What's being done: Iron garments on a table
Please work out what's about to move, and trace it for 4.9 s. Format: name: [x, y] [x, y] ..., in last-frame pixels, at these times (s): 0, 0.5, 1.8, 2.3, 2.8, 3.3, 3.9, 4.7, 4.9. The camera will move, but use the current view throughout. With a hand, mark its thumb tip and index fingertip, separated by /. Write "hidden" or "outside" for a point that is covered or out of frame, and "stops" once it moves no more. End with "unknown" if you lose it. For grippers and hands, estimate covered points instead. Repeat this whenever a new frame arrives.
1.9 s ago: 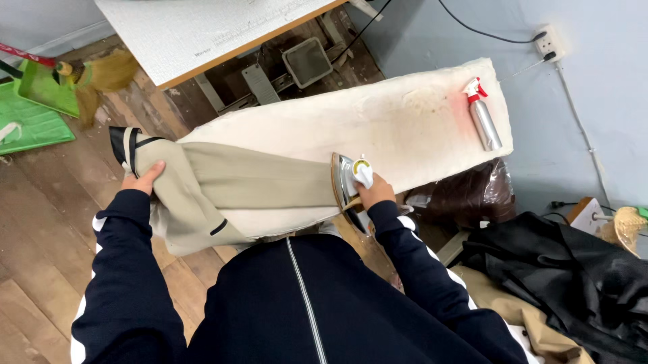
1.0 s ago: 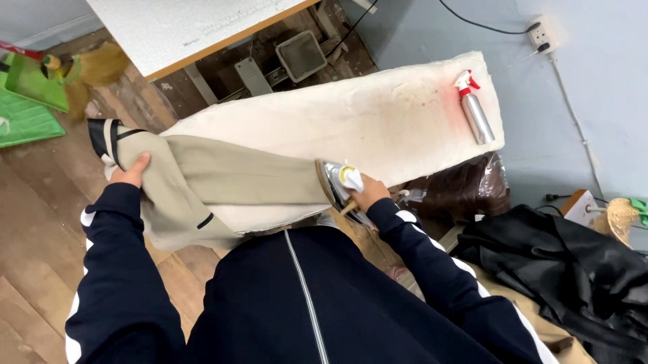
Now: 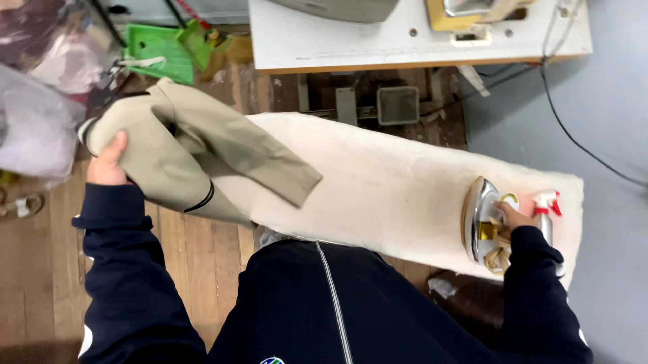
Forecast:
beige jacket with black trim: [187, 152] [246, 152] [281, 138] [132, 163] [153, 230] [226, 223] [277, 182] [283, 188] [286, 186]
left hand: [127, 130]/[121, 126] [313, 195]/[285, 179] [209, 202]/[210, 188] [74, 220]/[51, 212] [24, 198]/[7, 199] [158, 169]/[156, 175] [205, 101]/[207, 120] [207, 142]/[208, 143] [185, 163]/[189, 171]
right hand: [482, 206]/[496, 218] [410, 214]/[371, 140] [297, 78]/[298, 65] [164, 186]/[163, 183] [254, 200]/[257, 195] [275, 222]/[281, 224] [319, 136]/[337, 143] [354, 166]/[371, 163] [359, 147]/[377, 142]

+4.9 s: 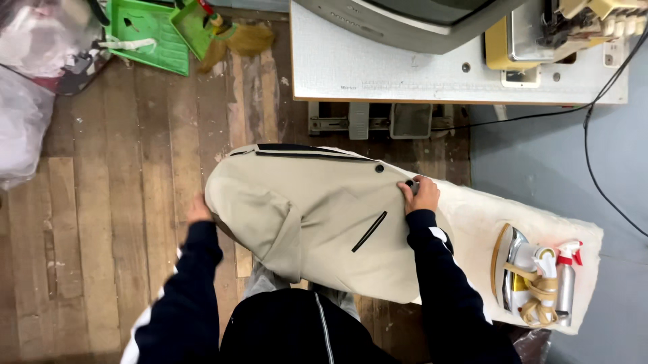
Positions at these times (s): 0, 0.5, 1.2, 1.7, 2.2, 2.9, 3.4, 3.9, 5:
beige jacket with black trim: [314, 217] [318, 210] [338, 217] [337, 219] [334, 215] [343, 217] [343, 221] [330, 223] [306, 221]
chrome clothes iron: [523, 273] [523, 273] [523, 273] [523, 263] [516, 261] [525, 265] [518, 266] [394, 225] [316, 197]
left hand: [196, 183]/[198, 188] [282, 246]/[239, 235] [284, 222]/[278, 199] [304, 253]/[295, 224] [301, 247]/[297, 222] [300, 241]/[304, 225] [290, 238]/[294, 219] [292, 225]/[288, 214] [297, 252]/[285, 243]
right hand: [397, 183]/[416, 177] [413, 223]/[435, 216] [515, 247]/[519, 254] [521, 233]/[531, 229] [551, 218]/[543, 219] [533, 244]/[554, 227] [517, 265]/[531, 261] [390, 220]/[398, 211] [308, 186]/[321, 177]

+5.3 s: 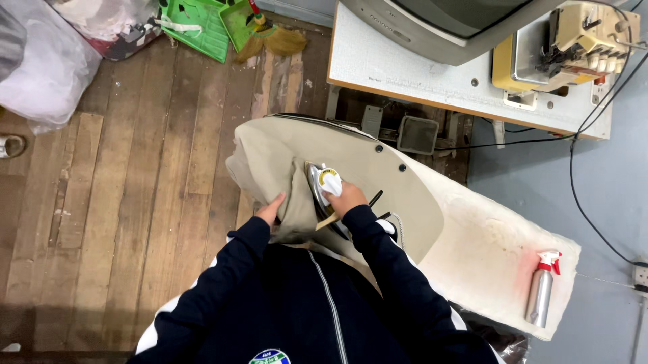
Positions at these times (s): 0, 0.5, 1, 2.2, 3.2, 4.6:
beige jacket with black trim: [314, 177] [314, 184] [312, 192] [319, 186] [321, 186] [326, 180]
chrome clothes iron: [327, 197] [330, 189] [320, 159] [412, 240] [431, 252] [403, 288]
left hand: [287, 190]/[271, 205] [286, 191]/[273, 199] [287, 195]/[274, 201] [274, 189]/[250, 198] [272, 191]/[249, 198] [296, 196]/[267, 193]
right hand: [322, 191]/[334, 188] [325, 181]/[334, 179] [315, 148]/[326, 147] [417, 233]/[424, 234] [441, 241]/[446, 244] [400, 299]/[411, 296]

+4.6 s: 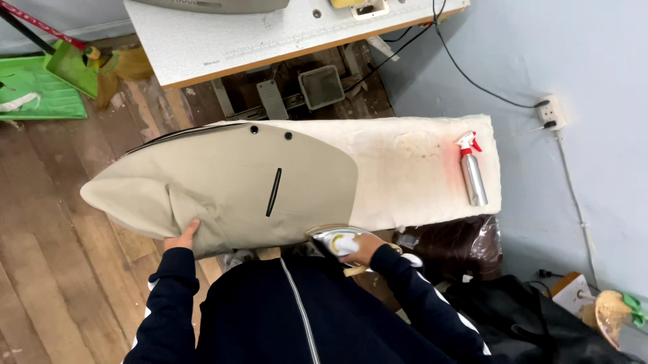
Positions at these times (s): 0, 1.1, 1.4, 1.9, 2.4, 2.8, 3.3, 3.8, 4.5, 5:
beige jacket with black trim: [228, 187] [236, 199] [224, 198] [227, 200] [235, 201] [240, 198] [233, 202] [205, 207] [190, 206] [214, 201]
chrome clothes iron: [342, 247] [421, 177] stops
left hand: [202, 219]/[177, 231] [226, 220]/[205, 232] [216, 205]/[205, 219] [221, 237]/[223, 240] [222, 220]/[233, 230] [210, 226]/[211, 229] [155, 237]/[151, 244] [113, 224]/[134, 226] [164, 232]/[120, 230] [219, 212]/[179, 191]
right hand: [336, 261]/[350, 250] [335, 169]/[336, 163] [264, 228]/[271, 227] [302, 218]/[310, 186] [339, 204]/[340, 199] [321, 194]/[334, 189] [286, 203]/[302, 202] [180, 174]/[175, 158] [187, 154]/[185, 137] [287, 188]/[303, 165]

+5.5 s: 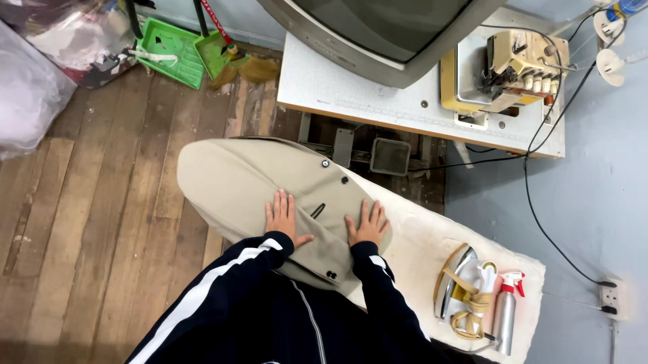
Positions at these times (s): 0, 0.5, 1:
left hand: [314, 240]/[290, 196] [320, 255]/[301, 219] [335, 266]/[320, 237]
right hand: [344, 216]/[365, 200] [384, 235]/[390, 228] [473, 255]/[483, 247]

